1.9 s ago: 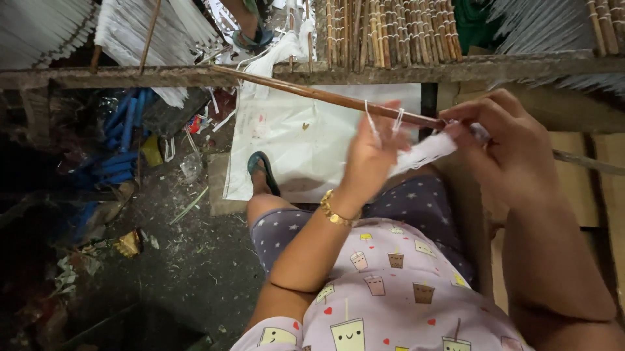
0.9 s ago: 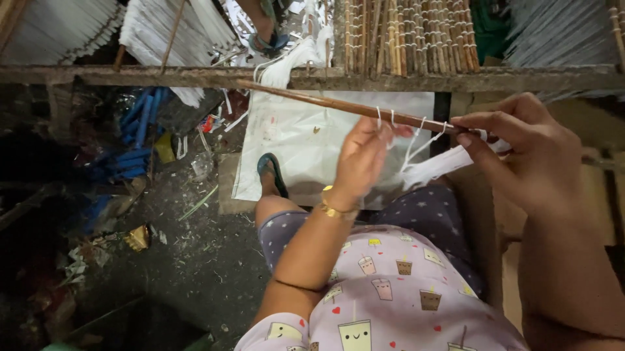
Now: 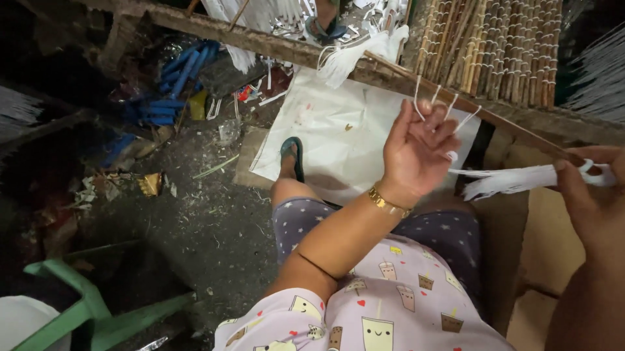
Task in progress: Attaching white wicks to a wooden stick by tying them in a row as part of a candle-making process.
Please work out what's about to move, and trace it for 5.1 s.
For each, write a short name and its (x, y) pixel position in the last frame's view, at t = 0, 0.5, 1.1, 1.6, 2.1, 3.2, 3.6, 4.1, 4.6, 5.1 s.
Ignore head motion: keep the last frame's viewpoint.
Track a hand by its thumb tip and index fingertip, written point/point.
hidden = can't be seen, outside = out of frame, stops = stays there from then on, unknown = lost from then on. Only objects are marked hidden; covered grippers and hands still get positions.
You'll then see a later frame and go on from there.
wooden stick strung with white wicks: (498, 120) (506, 118) (516, 116) (513, 120) (493, 136) (482, 131) stops
bundle of white wicks: (527, 178) (534, 182) (542, 188) (538, 187) (502, 184) (511, 178) (510, 175) (503, 181) (495, 182) (509, 177)
left hand: (408, 100)/(421, 112) (382, 129)/(392, 149) (456, 107)/(476, 77) (459, 120)/(486, 96) (486, 153)/(494, 148) (492, 164)/(491, 155) (505, 165)/(507, 163) (487, 152)/(487, 148) (467, 137)/(469, 123) (497, 163)/(500, 161)

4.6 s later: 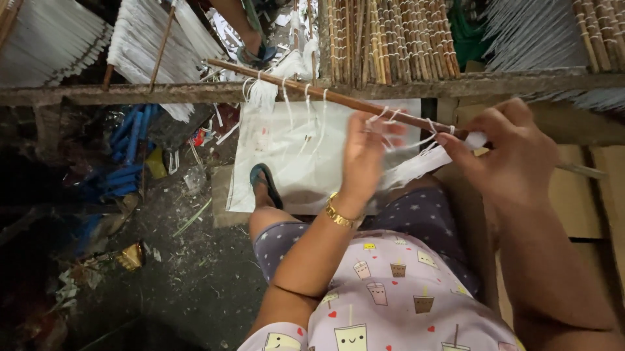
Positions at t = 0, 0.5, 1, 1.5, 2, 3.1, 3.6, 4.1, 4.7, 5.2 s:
wooden stick strung with white wicks: (402, 118) (396, 119) (400, 116) (398, 107) (422, 55) (373, 99) (355, 99) (348, 97) (339, 100) (340, 87)
bundle of white wicks: (430, 160) (436, 153) (441, 154) (433, 151) (481, 137) (440, 151) (448, 157) (444, 158) (436, 158) (439, 154)
left hand: (387, 129)/(387, 114) (422, 143)/(426, 140) (377, 129)/(382, 128) (333, 112)/(341, 112) (341, 140)/(350, 157) (400, 126)/(413, 127) (420, 132)/(428, 133) (405, 128)/(416, 124) (406, 132)/(415, 132) (402, 135)/(402, 125)
right hand: (441, 136)/(464, 131) (455, 131)/(458, 126) (459, 130)/(459, 119) (454, 126)/(463, 115) (514, 81)/(520, 82) (465, 127)/(467, 120) (492, 136)/(465, 115) (454, 130)/(460, 119) (445, 132)/(461, 124) (455, 127)/(462, 117)

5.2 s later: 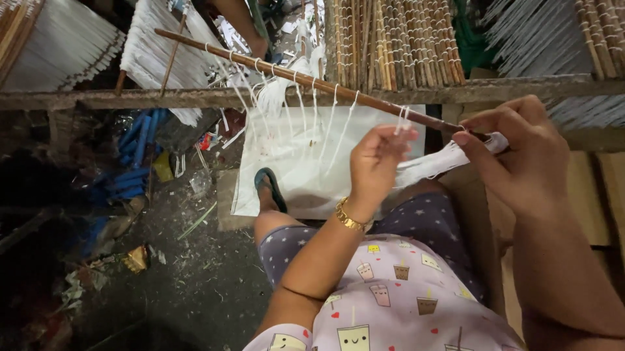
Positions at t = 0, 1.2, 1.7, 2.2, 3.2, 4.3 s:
wooden stick strung with white wicks: (347, 94) (327, 101) (323, 106) (328, 108) (317, 103) (318, 100)
left hand: (407, 141)/(408, 131) (432, 153)/(440, 143) (389, 139)/(389, 138) (411, 137)/(418, 125) (423, 148)/(439, 150) (389, 136)/(398, 138)
right hand: (460, 134)/(467, 123) (441, 148)/(459, 136) (451, 142)/(456, 136) (462, 147)/(457, 130) (479, 147)/(459, 132) (458, 139)/(461, 125)

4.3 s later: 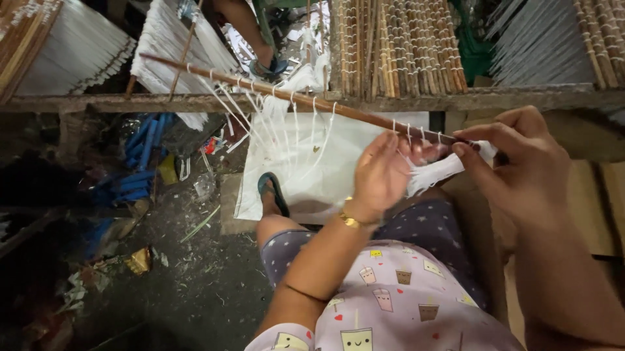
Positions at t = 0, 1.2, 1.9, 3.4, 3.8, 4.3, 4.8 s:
wooden stick strung with white wicks: (322, 105) (393, 53) (291, 102) (303, 95) (297, 96) (280, 108) (143, 175)
bundle of white wicks: (444, 169) (496, 136) (457, 164) (441, 166) (435, 167) (424, 157) (424, 75)
left hand: (391, 141)/(400, 143) (394, 173)/(400, 168) (450, 154)/(447, 153) (423, 145)/(432, 139) (416, 144)/(426, 142) (392, 135)/(399, 125) (257, 166)/(267, 156)
right hand: (459, 144)/(462, 130) (530, 95)/(532, 94) (480, 140)/(474, 131) (454, 142)/(469, 128) (446, 141)/(463, 139) (441, 142)/(438, 133) (454, 43)/(448, 37)

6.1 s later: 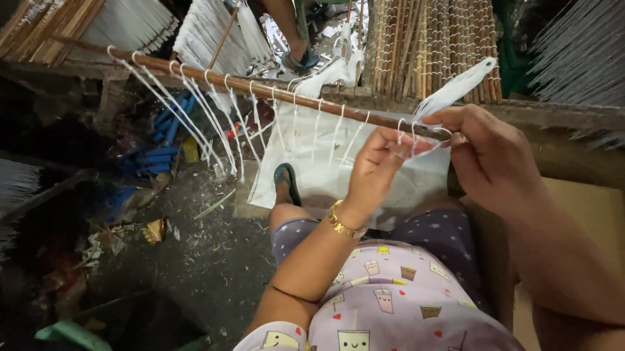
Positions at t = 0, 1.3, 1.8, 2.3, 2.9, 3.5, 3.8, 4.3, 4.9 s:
wooden stick strung with white wicks: (259, 90) hidden outside outside (624, 68) hidden hidden hidden hidden
bundle of white wicks: (457, 88) (457, 88) (457, 88) (457, 88) (457, 88) (457, 88) (454, 90) (386, 162) (379, 194)
left hand: (405, 145)/(405, 144) (324, 234)/(326, 235) (326, 234)/(327, 237) (327, 234)/(326, 235) (325, 235)/(325, 238) (323, 233)/(324, 236) (322, 234)/(323, 234) (391, 187)/(373, 145) (389, 203)/(387, 187)

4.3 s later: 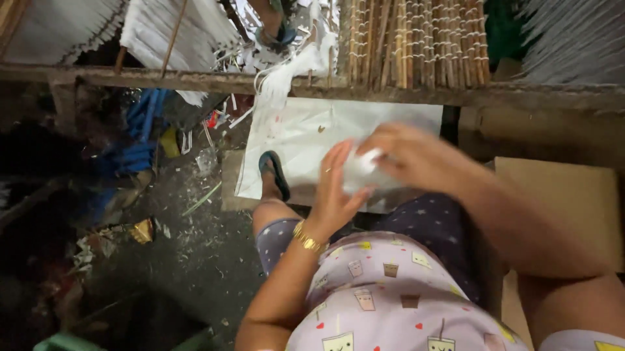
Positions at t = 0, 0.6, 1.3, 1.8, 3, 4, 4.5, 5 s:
bundle of white wicks: (361, 168) (361, 193) (371, 165) (382, 171) (401, 197) (414, 195) (412, 193) (418, 189)
pale wooden stick: hidden (396, 25) (487, 237) (491, 208) (453, 197) (415, 178) (394, 169) (391, 173)
left hand: (371, 185)/(349, 142) (372, 200)/(369, 181) (364, 150)/(372, 142) (375, 163)/(378, 156) (377, 182)/(382, 176) (382, 180)/(392, 170) (402, 189)/(407, 184) (402, 188)/(414, 190)
right hand: (376, 164)/(364, 158) (377, 82)/(392, 62) (401, 170)/(410, 174) (396, 175)/(419, 175) (407, 195)/(402, 180) (454, 175)/(430, 153) (433, 172)/(425, 161) (407, 189)/(422, 172)

